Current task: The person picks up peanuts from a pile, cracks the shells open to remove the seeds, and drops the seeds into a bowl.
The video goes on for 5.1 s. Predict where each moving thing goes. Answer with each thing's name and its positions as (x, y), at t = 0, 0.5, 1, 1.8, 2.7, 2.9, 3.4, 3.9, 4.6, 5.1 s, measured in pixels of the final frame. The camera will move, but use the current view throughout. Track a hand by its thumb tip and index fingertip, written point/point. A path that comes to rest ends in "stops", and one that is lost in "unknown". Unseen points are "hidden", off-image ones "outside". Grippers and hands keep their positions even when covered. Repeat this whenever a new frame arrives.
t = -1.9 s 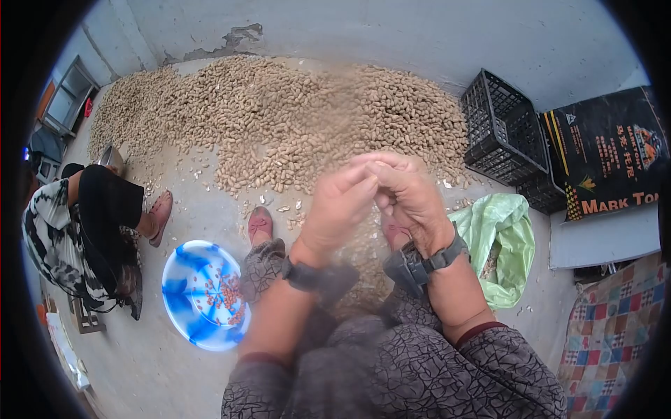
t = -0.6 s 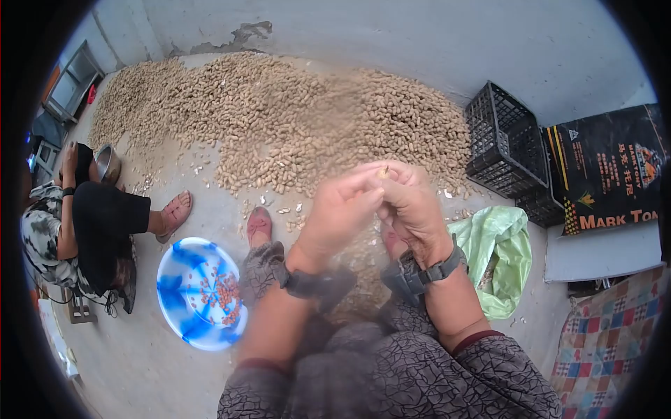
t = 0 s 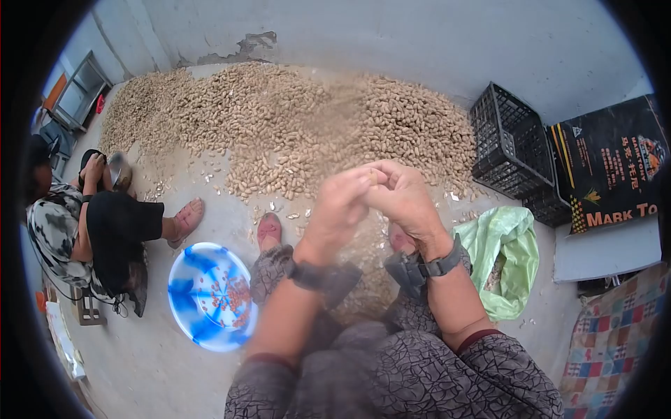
peanut pod: (375, 176) hidden hidden (355, 171) hidden hidden hidden hidden hidden hidden
left hand: (367, 177)/(384, 174) (367, 173)/(380, 170) (348, 173)/(364, 172) (344, 163)/(352, 173) (339, 160)/(350, 165) (372, 178)/(382, 178) (356, 166)/(360, 171) (362, 164)/(373, 171) (360, 165)/(375, 179) (355, 166)/(368, 185)
right hand: (365, 186)/(360, 180) (375, 169)/(370, 180) (359, 173)/(359, 181) (363, 173)/(361, 179) (379, 161)/(375, 174) (397, 148)/(378, 176) (386, 155)/(371, 164) (377, 175)/(374, 173) (378, 181)/(376, 169) (370, 190)/(381, 193)

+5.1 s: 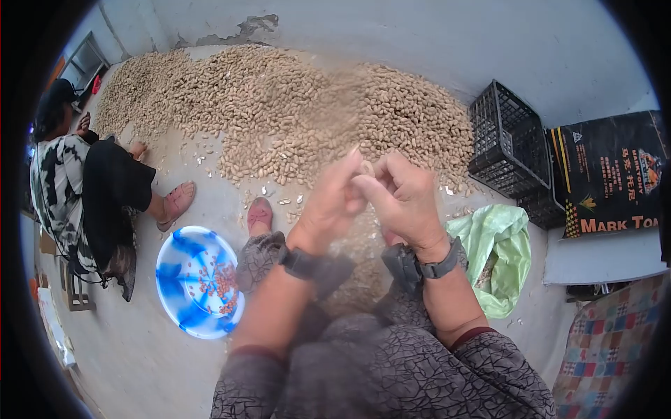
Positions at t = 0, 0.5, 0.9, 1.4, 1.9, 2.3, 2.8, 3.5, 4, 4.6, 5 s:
peanut pod: (366, 169) (363, 172) (365, 184) (367, 186) hidden hidden hidden (376, 175) (371, 173) (374, 175) (371, 179)
left hand: (353, 152)/(366, 173) (349, 146)/(356, 180) (358, 159)/(364, 182) (360, 166)/(362, 192) (368, 162)/(371, 187) (373, 197)/(373, 182) (374, 197)/(375, 186) (379, 198)/(377, 178) (374, 199)/(372, 169) (374, 186)/(372, 179) (378, 167)/(382, 187)
right hand: (368, 178)/(379, 182) (359, 182)/(374, 189) (368, 192)/(373, 196) (370, 199)/(378, 202) (374, 179)/(378, 179) (378, 173)/(374, 184) (384, 166)/(374, 187) (373, 188)/(385, 195) (382, 175)/(377, 193) (379, 175)/(383, 186) (370, 182)/(380, 192)

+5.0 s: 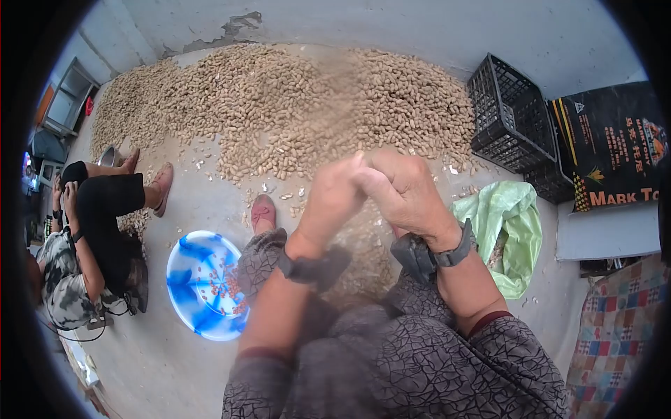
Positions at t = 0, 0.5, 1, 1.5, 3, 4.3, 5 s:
peanut pod: (360, 168) (355, 173) (328, 159) (349, 153) hidden hidden hidden
left hand: (365, 155)/(372, 176) (369, 194)/(361, 188) (316, 149)/(329, 179) (335, 144)/(353, 168) (340, 150)/(355, 162) (352, 158)/(351, 169) (321, 134)/(335, 138)
right hand: (356, 172)/(371, 181) (374, 172)/(376, 192) (398, 168)/(391, 188) (361, 165)/(358, 157) (356, 164)/(353, 151) (361, 174)/(365, 178) (366, 160)/(358, 163)

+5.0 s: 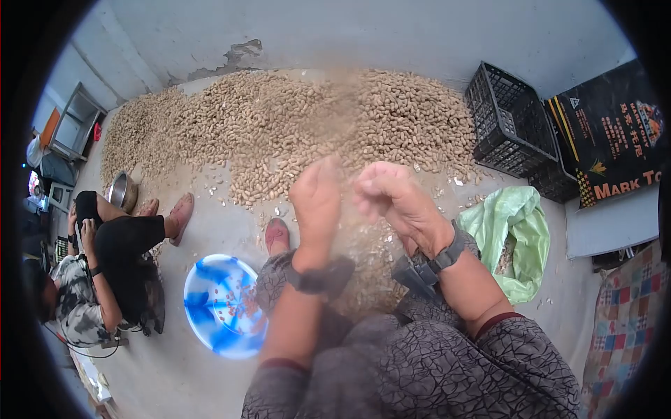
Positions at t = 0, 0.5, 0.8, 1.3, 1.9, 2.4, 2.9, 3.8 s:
left hand: (327, 161)/(339, 163) (352, 171)/(363, 186) (330, 124)/(341, 139) (323, 89)/(327, 92) (315, 146)/(319, 149) (258, 156)/(266, 159) (246, 206)/(253, 206) (255, 268)/(248, 277)
right hand: (368, 182)/(361, 185) (361, 179)/(365, 182) (342, 144)/(349, 144) (324, 83)/(329, 92) (316, 143)/(322, 142) (334, 193)/(331, 191) (338, 206)/(337, 205) (351, 198)/(349, 198)

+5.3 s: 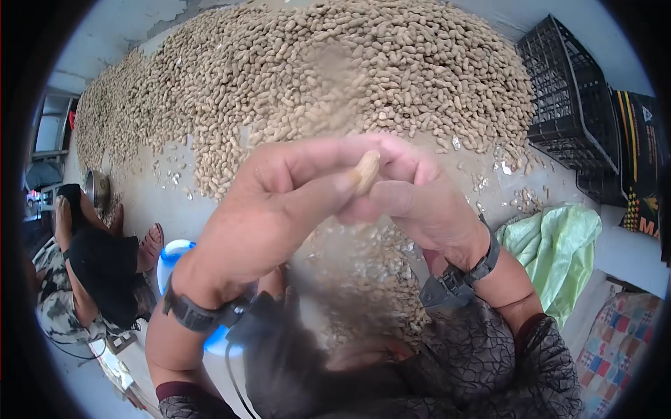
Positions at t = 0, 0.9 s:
left hand: (358, 178)/(377, 158) (417, 218)/(431, 189)
right hand: (369, 192)/(337, 151) (399, 185)/(382, 177)

